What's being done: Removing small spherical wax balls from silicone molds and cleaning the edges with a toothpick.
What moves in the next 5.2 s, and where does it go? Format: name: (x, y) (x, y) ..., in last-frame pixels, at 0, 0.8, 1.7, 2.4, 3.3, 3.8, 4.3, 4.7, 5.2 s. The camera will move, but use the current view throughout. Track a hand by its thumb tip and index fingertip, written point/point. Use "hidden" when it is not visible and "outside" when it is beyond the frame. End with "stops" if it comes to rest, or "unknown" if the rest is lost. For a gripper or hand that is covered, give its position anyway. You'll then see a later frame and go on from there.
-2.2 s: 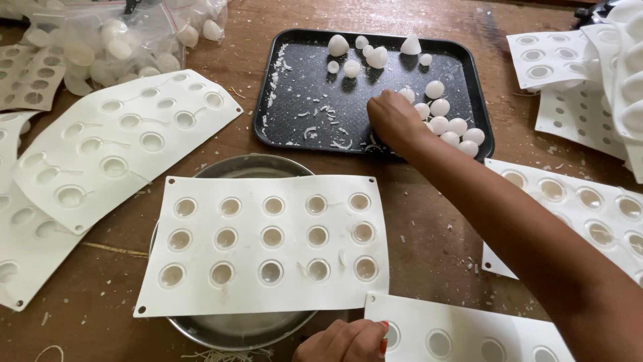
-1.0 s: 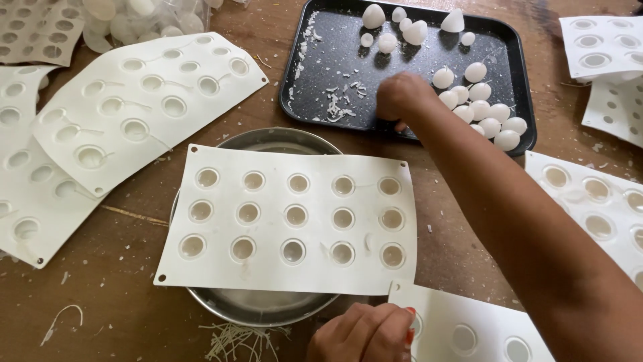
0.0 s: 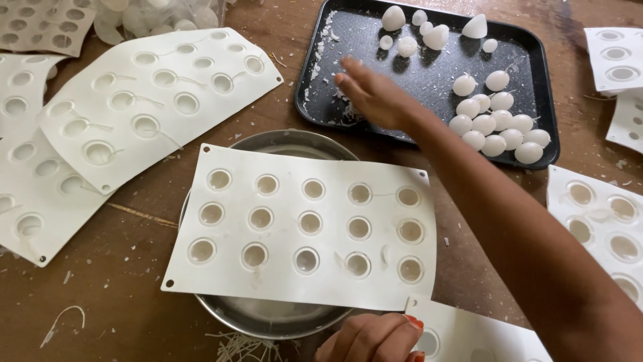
empty white silicone mold: (477, 339) (477, 339) (477, 339) (478, 353) outside outside (558, 246) (264, 85) (196, 76)
white wax shavings: (342, 99) (328, 84) stops
left hand: (419, 337)/(409, 322) (431, 345)/(419, 333) (430, 358)/(423, 334) outside outside/(637, 204) (615, 192)/(585, 190) (481, 236)/(463, 230) (81, 120)/(70, 119) (61, 99)/(52, 110)
right hand: (342, 81)/(352, 55) (335, 92)/(345, 80) outside outside outside outside outside (439, 9)/(439, 6) (307, 39)/(289, 24)

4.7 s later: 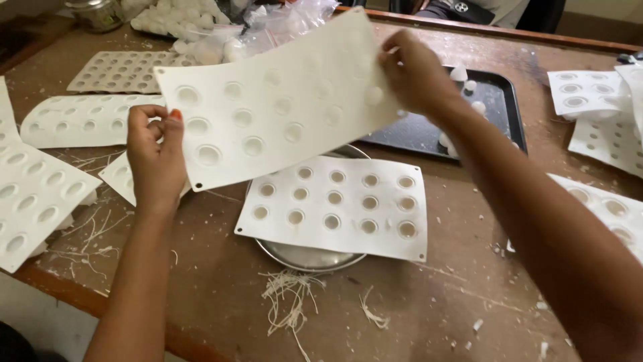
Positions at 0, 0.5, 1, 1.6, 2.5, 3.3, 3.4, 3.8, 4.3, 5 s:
white silicone mold filled with wax: (335, 205) (335, 205) (335, 205) (338, 204) (410, 226) (409, 228) (411, 227) (416, 227) stops
empty white silicone mold: (281, 106) (237, 108) (247, 119) stops
left hand: (181, 116)/(175, 117) (157, 117)/(149, 125) (223, 177)/(209, 178) (253, 175)/(247, 201) (311, 232)/(305, 231) (322, 204)/(311, 208) (321, 206)/(313, 214) (320, 203)/(316, 210) (321, 207)/(314, 214) (326, 212)/(318, 219)
right hand: (383, 56)/(386, 55) (314, 82)/(302, 73) (392, 139)/(390, 137) (427, 210)/(415, 209) (503, 226)/(493, 208) (492, 205)/(499, 214) (494, 202)/(499, 210) (508, 194)/(508, 198) (506, 202)/(505, 204) (504, 200)/(505, 204)

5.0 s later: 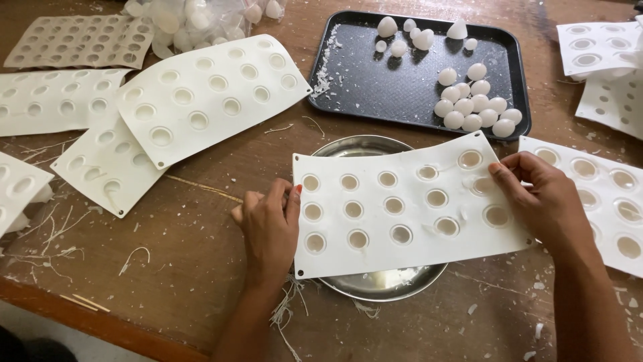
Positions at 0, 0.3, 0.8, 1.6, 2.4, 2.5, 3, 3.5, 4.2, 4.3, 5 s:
right hand: (495, 170)/(495, 174) (501, 170)/(500, 173) (504, 171)/(506, 172) (505, 171)/(504, 174) (516, 169)/(514, 171) (519, 171)/(515, 174) (510, 175)/(508, 177) (504, 176)/(502, 178) (496, 178)/(496, 180) stops

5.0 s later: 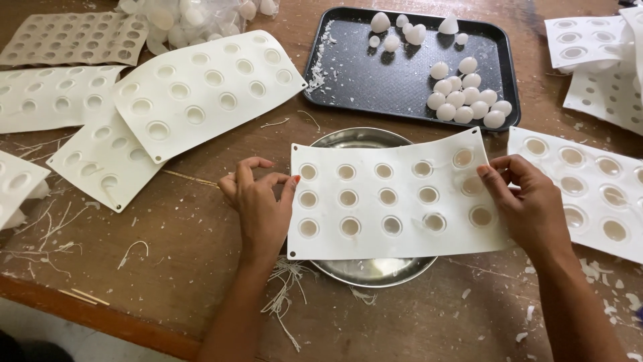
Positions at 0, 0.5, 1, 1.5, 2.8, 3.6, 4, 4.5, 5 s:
right hand: (485, 169)/(484, 172) (491, 169)/(488, 171) (499, 166)/(495, 168) (498, 168)/(494, 170) (486, 173)/(484, 177) (481, 174)/(478, 178) (485, 169)/(483, 173) (495, 165)/(490, 169) (485, 170)/(484, 175)

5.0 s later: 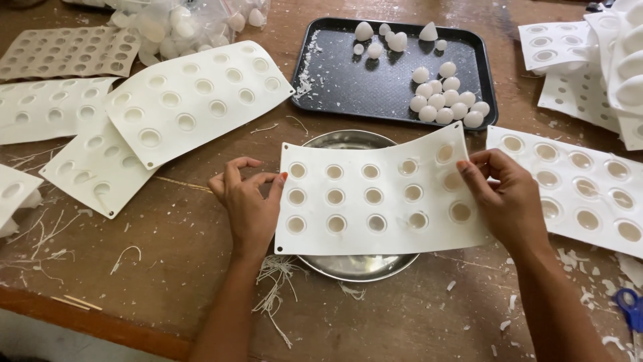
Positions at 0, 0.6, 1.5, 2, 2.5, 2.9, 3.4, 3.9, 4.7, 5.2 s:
white silicone mold filled with wax: (378, 198) (372, 196) (369, 192) (301, 198) (293, 208) (295, 207) (318, 200) (320, 204) (333, 208) (329, 210)
left hand: (285, 181)/(277, 180) (278, 174)/(273, 176) (271, 165)/(270, 166) (196, 170)/(198, 167) (199, 182)/(200, 183) (196, 182)/(199, 183) (217, 173)/(219, 171) (225, 174)/(226, 171) (239, 190)/(235, 193) (235, 187)/(229, 191)
right hand: (462, 165)/(461, 169) (462, 163)/(465, 168) (462, 156)/(460, 160) (396, 175)/(395, 181) (385, 196)/(390, 194) (386, 197)/(393, 194) (410, 190)/(417, 193) (410, 198)/(416, 196) (426, 193)/(429, 193) (419, 199)/(423, 197)

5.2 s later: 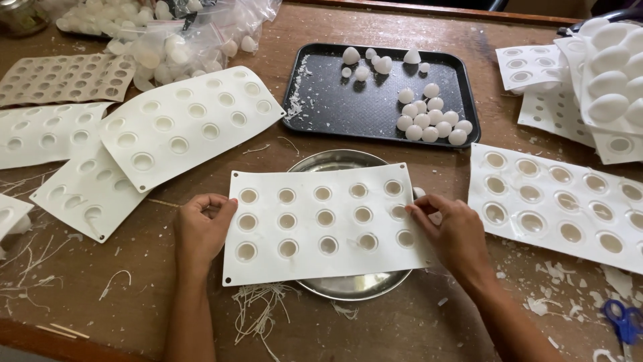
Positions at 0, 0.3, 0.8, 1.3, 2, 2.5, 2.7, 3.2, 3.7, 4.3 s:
white silicone mold filled with wax: (325, 222) (327, 223) (336, 222) (344, 224) (338, 223) (351, 226) (350, 227) (346, 234) (329, 226) (326, 227)
left hand: (234, 201)/(228, 205) (237, 201)/(216, 198) (419, 248)/(399, 181) (417, 246)/(400, 183) (409, 242)/(400, 182) (450, 267)/(407, 206) (451, 270)/(407, 207) (388, 225)/(363, 193) (377, 229)/(360, 202) (386, 235)/(380, 229)
right hand: (412, 211)/(415, 208) (415, 210)/(419, 204) (412, 290)/(415, 251) (457, 277)/(464, 247) (475, 271)/(481, 247) (477, 275)/(482, 254) (480, 274)/(484, 251) (456, 269)/(454, 261) (420, 218)/(419, 204) outside

